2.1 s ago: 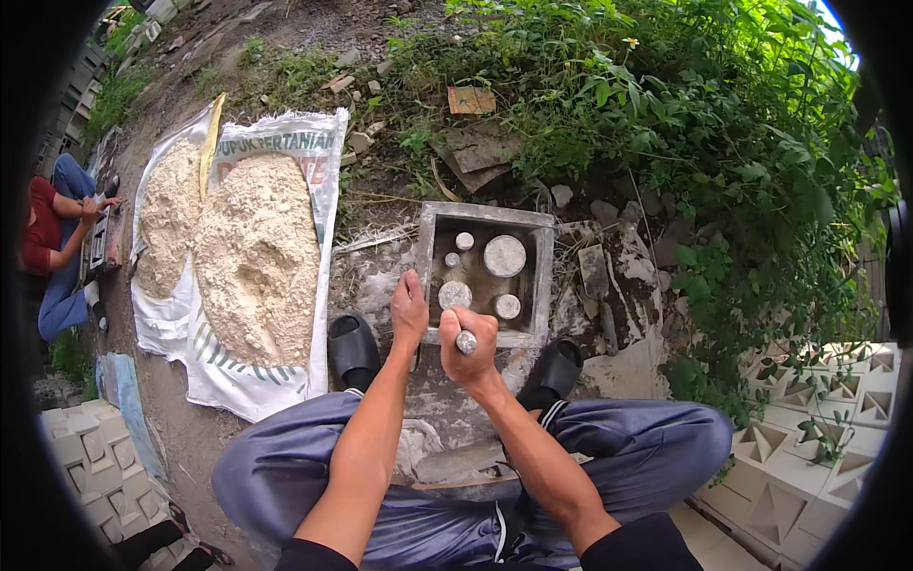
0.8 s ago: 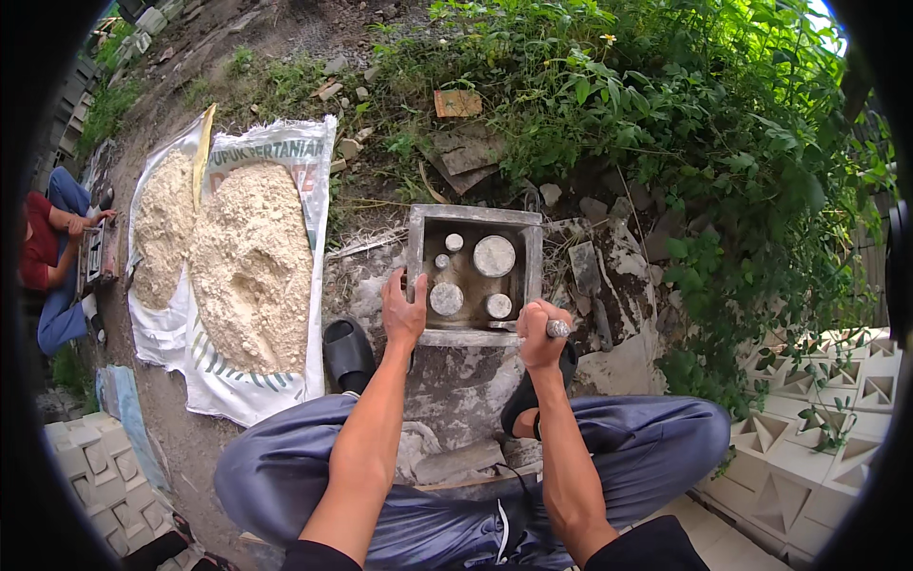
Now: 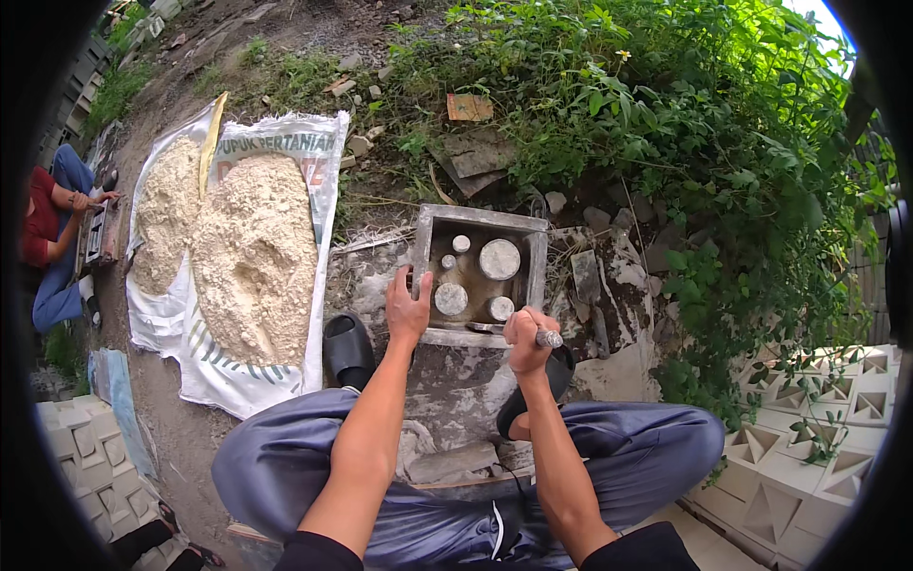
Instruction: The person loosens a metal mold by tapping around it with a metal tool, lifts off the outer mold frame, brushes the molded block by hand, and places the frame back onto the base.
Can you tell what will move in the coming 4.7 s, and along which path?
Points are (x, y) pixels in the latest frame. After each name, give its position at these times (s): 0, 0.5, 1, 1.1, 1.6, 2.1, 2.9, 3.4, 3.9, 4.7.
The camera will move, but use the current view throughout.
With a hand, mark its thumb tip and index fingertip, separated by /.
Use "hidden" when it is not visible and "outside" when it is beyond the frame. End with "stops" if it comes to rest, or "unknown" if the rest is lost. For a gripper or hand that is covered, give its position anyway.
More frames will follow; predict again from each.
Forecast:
metal scraper tool: (519, 333) (489, 317) (436, 354) (445, 342) (471, 333) (527, 329) (543, 333) (524, 334) (497, 329) (497, 330)
left hand: (427, 278)/(406, 269) (407, 277)/(405, 276) (396, 279)/(400, 278) (401, 278)/(404, 277) (402, 279)/(405, 290) stops
right hand: (522, 309)/(519, 335) (482, 292)/(481, 320) (425, 317)/(431, 339) (430, 311)/(436, 331) (461, 307)/(464, 327) (531, 297)/(524, 326) (552, 302)/(547, 332) (526, 307)/(521, 336) (495, 303)/(492, 330) (488, 306)/(490, 330)

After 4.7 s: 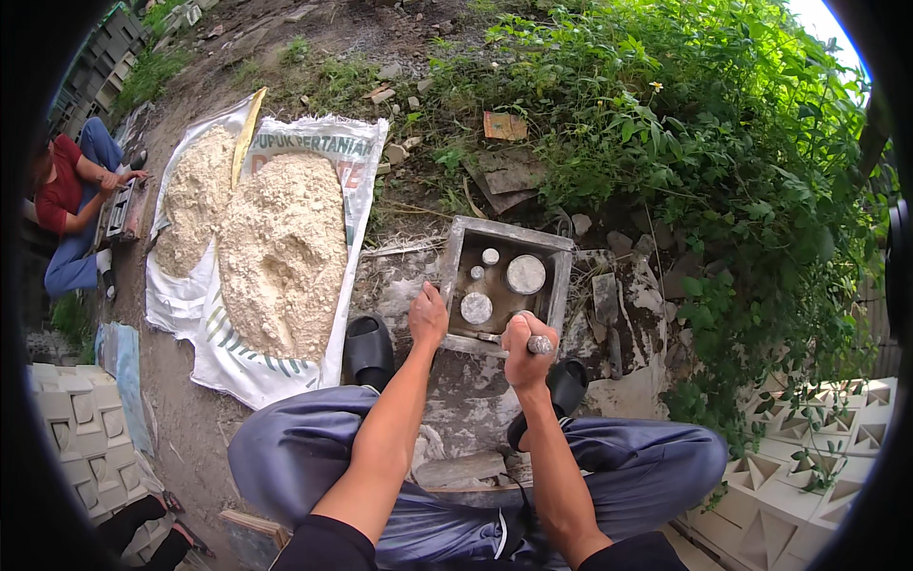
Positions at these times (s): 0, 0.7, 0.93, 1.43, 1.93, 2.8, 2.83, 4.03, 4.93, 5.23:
metal scraper tool: (521, 341) (577, 339) (559, 331) (542, 332) (533, 332) (535, 328) (535, 331) (543, 306) (537, 313) (543, 307)
left hand: (429, 284)/(434, 294) (426, 286)/(430, 295) (427, 286)/(428, 297) (424, 288)/(428, 298) (427, 285)/(433, 295) (426, 283)/(432, 293) (426, 284)/(432, 294) (509, 270)/(507, 255) (473, 354)/(454, 266) (476, 350)/(458, 262)
right hand: (515, 318)/(514, 341) (593, 310)/(587, 339) (567, 308)/(563, 331) (550, 305)/(543, 331) (543, 306)/(534, 333) (536, 311)/(533, 315) (538, 313)/(536, 313) (543, 309)/(548, 299) (544, 287)/(539, 318) (554, 278)/(542, 301)

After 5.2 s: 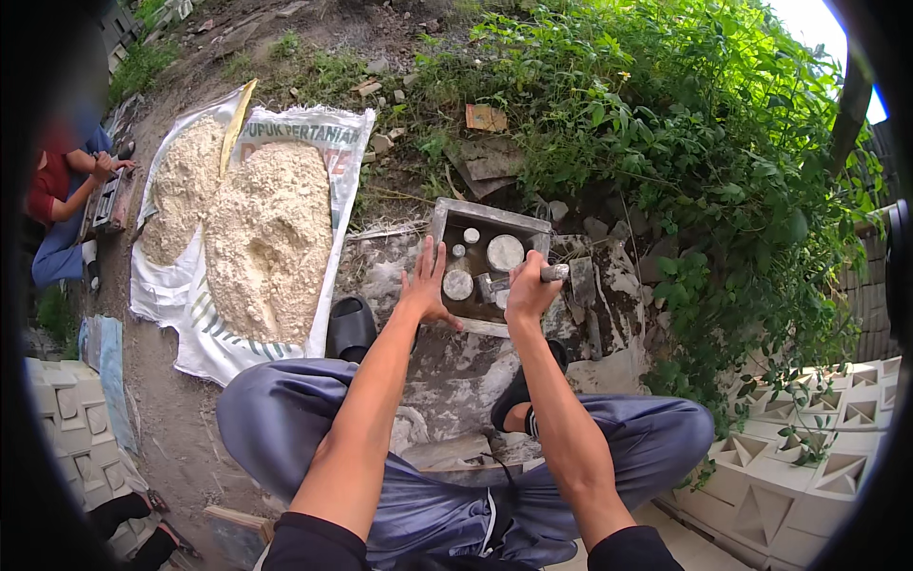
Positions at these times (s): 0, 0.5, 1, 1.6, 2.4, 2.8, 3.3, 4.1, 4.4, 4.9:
metal scraper tool: (524, 280) (531, 314) (517, 313) (521, 311) (527, 311) (524, 316) (520, 334) (532, 327) (526, 317) (518, 306)
left hand: (459, 328)/(441, 241) (461, 333)/(435, 247) (460, 336)/(413, 276) stops
right hand: (533, 253)/(522, 274) (537, 290)/(533, 318) (518, 293)/(512, 316) (522, 289)/(518, 317) (533, 289)/(532, 314) (532, 294)/(529, 319) (519, 324)/(521, 341) (535, 316)/(533, 331) (525, 299)/(523, 320) (519, 287)/(519, 307)

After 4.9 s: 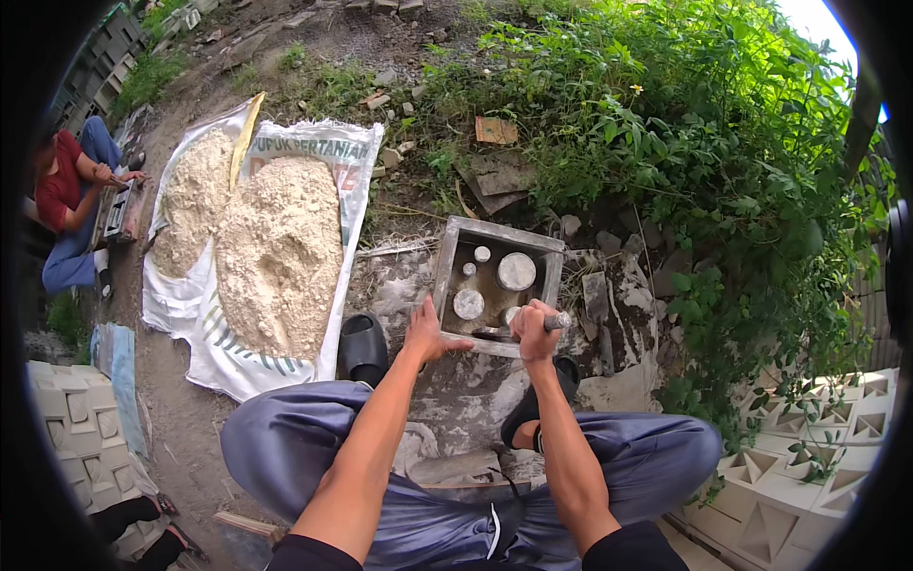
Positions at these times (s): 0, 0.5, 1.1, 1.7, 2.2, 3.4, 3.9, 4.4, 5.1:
metal scraper tool: (528, 325) (513, 327) (506, 329) (510, 327) (509, 326) (512, 326) (543, 318) (631, 302) (592, 287)
left hand: (470, 348)/(425, 294) (472, 349)/(427, 295) (473, 346)/(428, 293) (468, 347)/(425, 292) (469, 351)/(426, 295) (455, 319)/(424, 296) (441, 302)/(432, 303) (467, 303)/(448, 298) (443, 295)/(430, 293)
right hand: (529, 307)/(529, 327) (507, 315)/(508, 334) (508, 308)/(509, 333) (509, 302)/(511, 330) (504, 297)/(506, 325) (507, 302)/(508, 322) (538, 294)/(540, 317) (613, 296)/(615, 314) (591, 298)/(597, 287)

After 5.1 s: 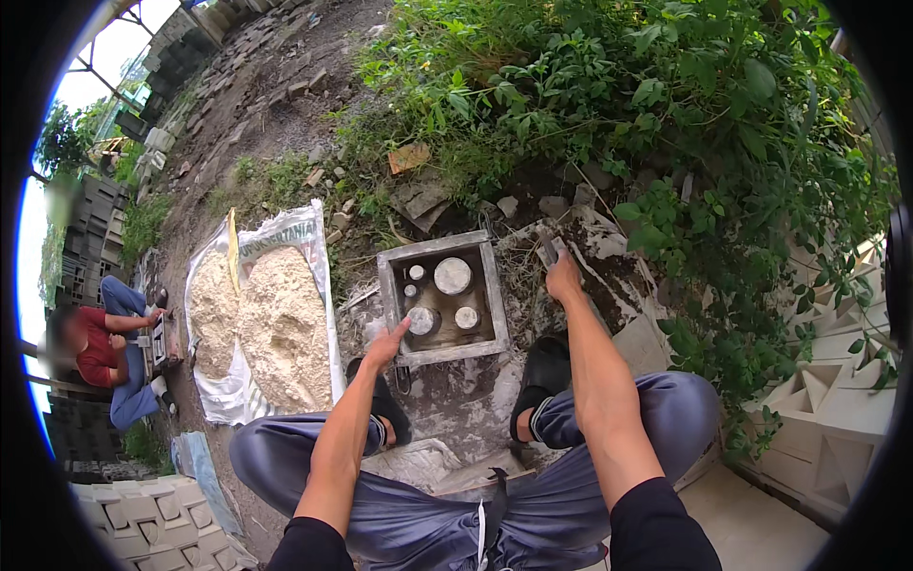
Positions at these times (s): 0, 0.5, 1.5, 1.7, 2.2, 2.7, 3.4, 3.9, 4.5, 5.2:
metal scraper tool: (551, 257) (526, 272) stops
square metal mold frame: (442, 298) (441, 298) (443, 297) (445, 297) (439, 297) (440, 299) (439, 303) (449, 301) (447, 302) (452, 315)
mold base with cylindrical pegs: (442, 300) (442, 300) (442, 300) (442, 300) (442, 300) (440, 298) (438, 303) (447, 302) (447, 304) (453, 316)
left hand: (408, 321)/(406, 322) (414, 324)/(380, 311) (411, 324)/(403, 324) (413, 324)/(404, 319) (405, 322)/(395, 319) (403, 297)/(389, 298) (399, 295)/(395, 299) (398, 297)/(399, 309) (370, 302)/(401, 309) (397, 334)/(411, 331)
right hand: (555, 268)/(561, 254) (490, 297)/(505, 279) (502, 303)/(506, 298) (502, 302)/(506, 294) (498, 297)/(503, 294) (482, 288)/(504, 270) (490, 298)/(503, 275) (507, 281)/(509, 281) (507, 272)/(500, 282) (508, 284)/(492, 291)

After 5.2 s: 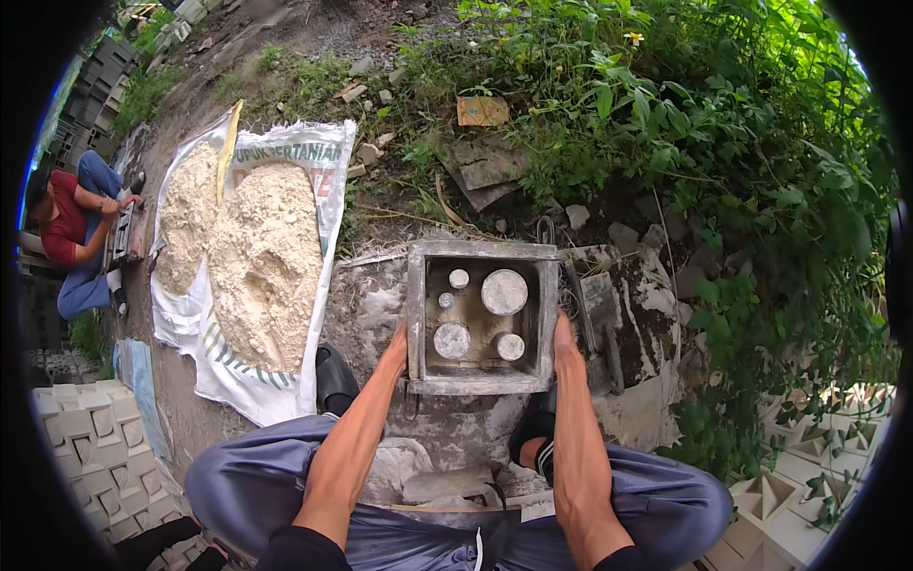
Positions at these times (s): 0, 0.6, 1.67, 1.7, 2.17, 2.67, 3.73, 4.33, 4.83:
square metal mold frame: (482, 317) (476, 310) (293, 355) (294, 357) (303, 361) (281, 375) (283, 276) (405, 226) (381, 227)
mold base with cylindrical pegs: (481, 317) (462, 318) (278, 362) (278, 365) (293, 375) (270, 388) (274, 381) stops
left hand: (408, 313)/(421, 311) (397, 333)/(408, 321) (257, 388)/(267, 377) (258, 388)/(269, 378) (281, 411)/(288, 409) (252, 416)/(261, 420) (242, 319)/(238, 335) (307, 282)/(308, 286) (290, 427)/(299, 427)
right hand: (553, 304)/(531, 303) (541, 295)/(517, 291) (288, 307)/(294, 315) (289, 308)/(294, 317) (281, 312)/(289, 324) (284, 359)/(279, 333) (310, 238)/(313, 215) (425, 195)/(431, 169) (342, 362)/(343, 348)

